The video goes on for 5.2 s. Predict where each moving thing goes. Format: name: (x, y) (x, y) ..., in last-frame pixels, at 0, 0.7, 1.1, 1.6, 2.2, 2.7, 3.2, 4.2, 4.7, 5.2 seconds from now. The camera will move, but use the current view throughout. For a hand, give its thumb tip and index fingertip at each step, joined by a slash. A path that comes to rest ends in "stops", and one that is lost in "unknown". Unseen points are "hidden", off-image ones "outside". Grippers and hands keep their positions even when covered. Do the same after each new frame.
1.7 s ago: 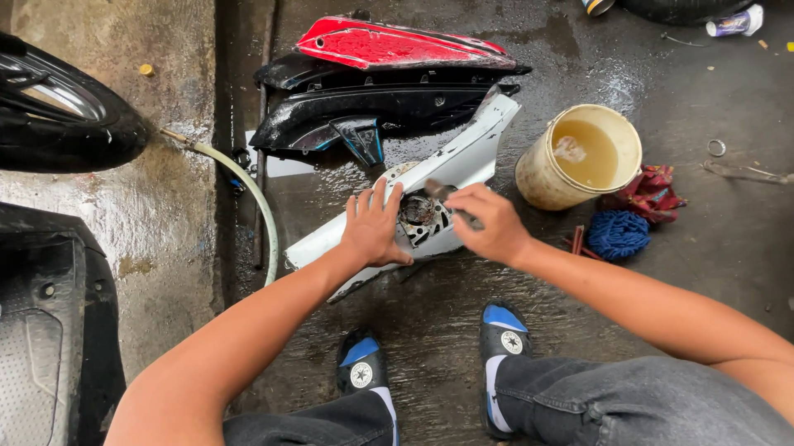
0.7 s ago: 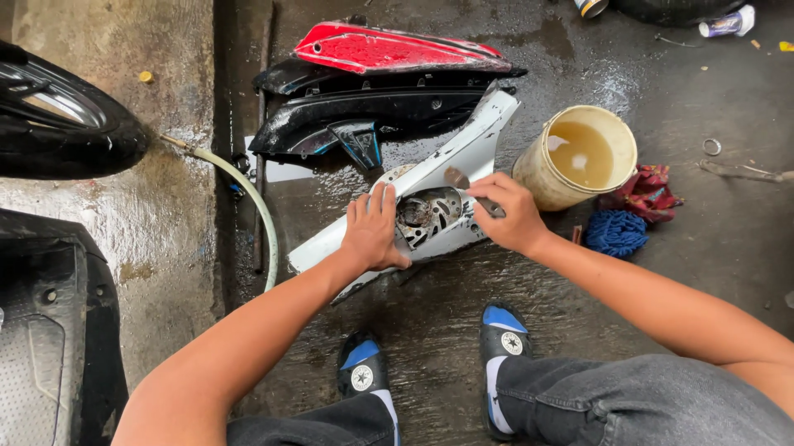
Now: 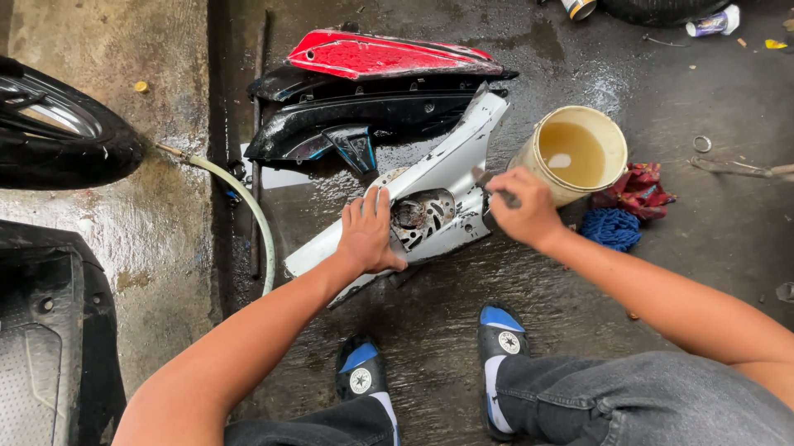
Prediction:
small dark-handled brush: (495, 187) (498, 200) (489, 198) (511, 189) (518, 197) (511, 191) (512, 192) (477, 172) (506, 143) (544, 114)
left hand: (405, 266)/(382, 190) (406, 266)/(383, 191) (405, 267)/(382, 190) (407, 265)/(383, 189) (407, 266)/(384, 190) (407, 268)/(384, 190) (406, 269)/(385, 191) (401, 268)/(395, 201) stops
right hand: (495, 194)/(486, 190) (502, 205)/(495, 205) (495, 199)/(491, 203) (520, 185)/(509, 189) (522, 202)/(512, 201) (509, 189)/(504, 195) (509, 187)/(510, 197) (479, 176)/(470, 175) (511, 137)/(504, 140) (543, 113)/(535, 118)

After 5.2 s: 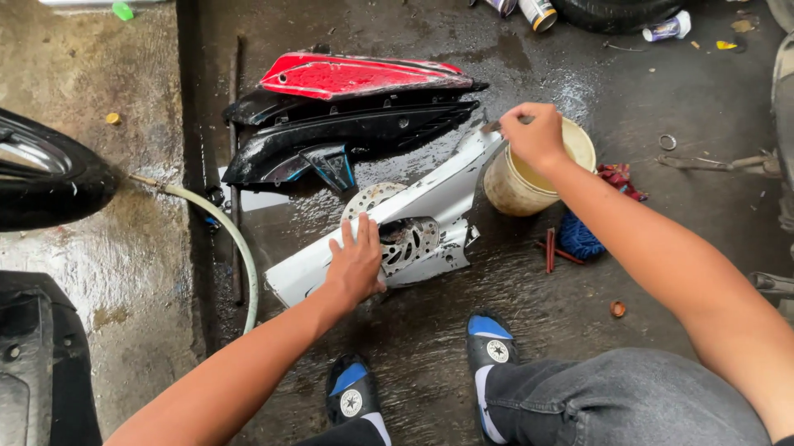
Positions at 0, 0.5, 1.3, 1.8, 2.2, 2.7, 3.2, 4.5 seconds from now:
white motorcycle fairing panel with black underside: (395, 219) (395, 216) (408, 222) (372, 200) (373, 202) (381, 201) (385, 203) (384, 196)
small dark-handled brush: (506, 123) (496, 167) (563, 144) (562, 73) (531, 105) (509, 89) (501, 89) (511, 119)
left hand: (380, 290)/(371, 222) (396, 243)/(371, 223) (397, 236)/(412, 195) (353, 210)/(385, 170) (353, 216)/(379, 180) (362, 208)/(389, 181) (376, 208)/(400, 183) (369, 204)/(389, 177)
right hand: (505, 121)/(498, 127) (498, 167)/(487, 166) (568, 137)/(568, 136) (569, 83)/(558, 65) (537, 111)/(525, 110) (522, 82)/(510, 85) (506, 70)/(500, 84) (525, 107)/(511, 110)

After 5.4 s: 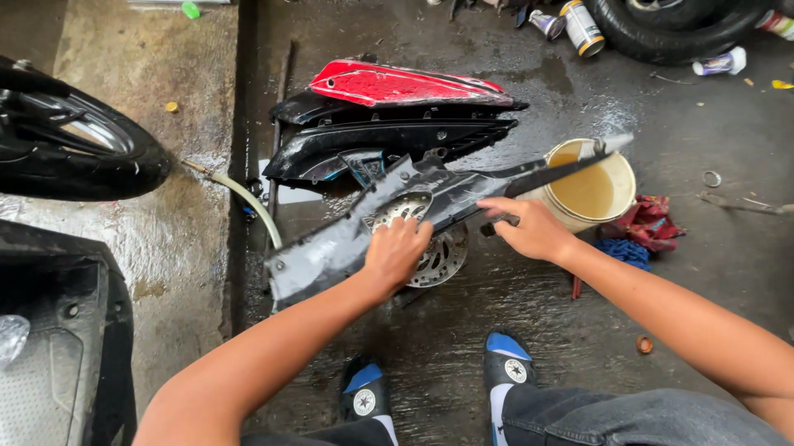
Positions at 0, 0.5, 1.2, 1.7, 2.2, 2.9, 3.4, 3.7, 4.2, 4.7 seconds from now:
white motorcycle fairing panel with black underside: (422, 211) (420, 219) (400, 227) (407, 237) stops
small dark-handled brush: (499, 224) (493, 222) (599, 180) (582, 195) (499, 172) (495, 168) (500, 161) (507, 164) (508, 163) (516, 166)
left hand: (412, 236)/(417, 238) (381, 195)/(356, 170) (384, 198)/(383, 184) (389, 205)/(394, 207) (390, 213)/(396, 210) (390, 214)/(399, 221) stops
right hand: (504, 229)/(479, 204) (494, 218)/(475, 205) (604, 180)/(601, 176) (576, 205)/(573, 193) (498, 171)/(498, 166) (490, 169)/(492, 171) (494, 160)/(490, 162) (497, 162)/(498, 165) (504, 158)/(505, 159) (515, 160)/(516, 161)

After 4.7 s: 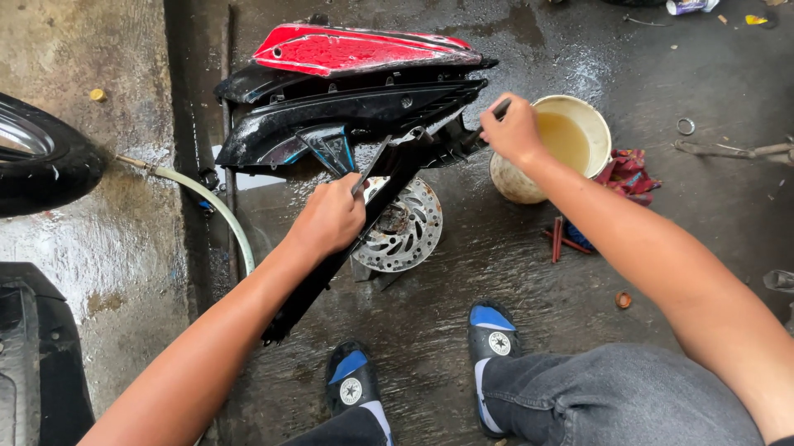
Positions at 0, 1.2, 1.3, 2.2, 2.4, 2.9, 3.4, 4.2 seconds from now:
small dark-handled brush: (486, 124) (497, 126) (494, 123) (497, 144) (489, 133) (479, 135) (471, 132) (463, 148)
left hand: (356, 191)/(367, 196) (359, 194)/(370, 194) (360, 193)/(371, 193) (360, 191)/(370, 194) (360, 189)/(371, 193) (358, 190)/(368, 194) (356, 191)/(364, 198) (407, 183)/(396, 184)
right hand: (485, 118)/(486, 119) (498, 119)/(499, 120) (493, 118)/(491, 119) (489, 142)/(501, 142) (485, 130)/(493, 133) (474, 133)/(477, 136) (464, 134)/(464, 136) (450, 155)/(448, 148)

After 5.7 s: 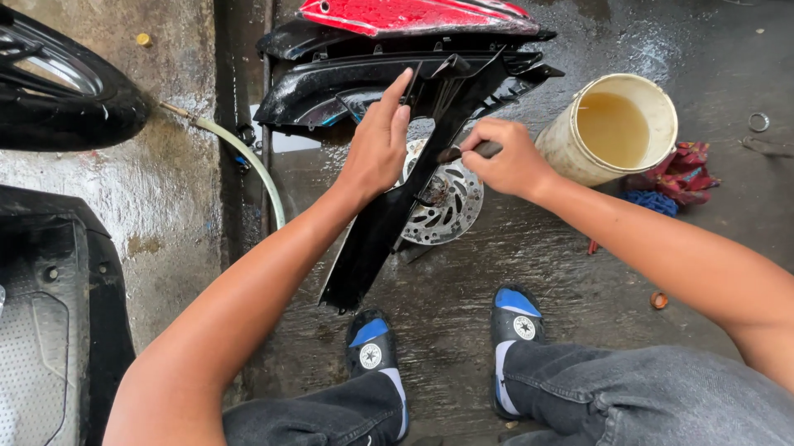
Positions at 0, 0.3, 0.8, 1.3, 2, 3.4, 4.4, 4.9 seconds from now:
white motorcycle fairing panel with black underside: (419, 171) (422, 168) (422, 169) (422, 157) (418, 139) (416, 132) stops
small dark-handled brush: (469, 151) (449, 183) (456, 158) (472, 140) (444, 193) (460, 239) (454, 276) (445, 267)
left hand: (404, 112)/(406, 75) (410, 113)/(417, 70) (412, 113)/(419, 71) (416, 100)/(418, 56) (390, 88)/(382, 49) (384, 76)/(369, 42) (391, 75)/(377, 39) (377, 78)/(361, 42)
right hand: (469, 154)/(469, 154) (448, 188)/(446, 187) (453, 162)/(453, 162) (472, 148)/(470, 143) (440, 205)/(440, 204) (457, 253)/(462, 249) (458, 285)/(458, 282) (449, 276)/(452, 272)

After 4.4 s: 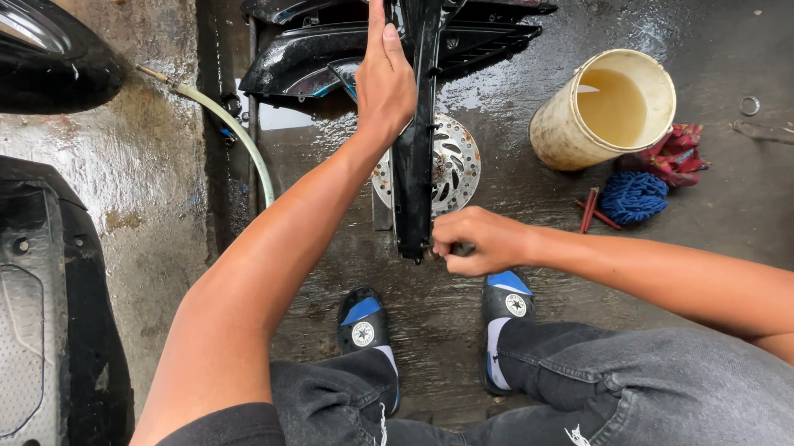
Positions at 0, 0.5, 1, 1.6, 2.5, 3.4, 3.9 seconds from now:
white motorcycle fairing panel with black underside: (416, 99) (415, 95) (432, 100) (454, 96) (454, 100) (455, 105) (428, 107)
small dark-handled brush: (450, 249) (442, 240) (455, 214) (440, 208) (460, 176) (481, 124) (475, 132)
left hand: (389, 33)/outside (373, 36)/outside (400, 76)/(373, 86) (391, 182)/(389, 140) (393, 178)/(390, 149) (393, 180)/(393, 145) (350, 185)/(353, 141)
right hand: (454, 258)/(454, 255) (445, 249)/(448, 246) (464, 224)/(461, 219) (452, 215)/(443, 217) (465, 185)/(459, 182) (480, 135)/(477, 130) (473, 144)/(471, 141)

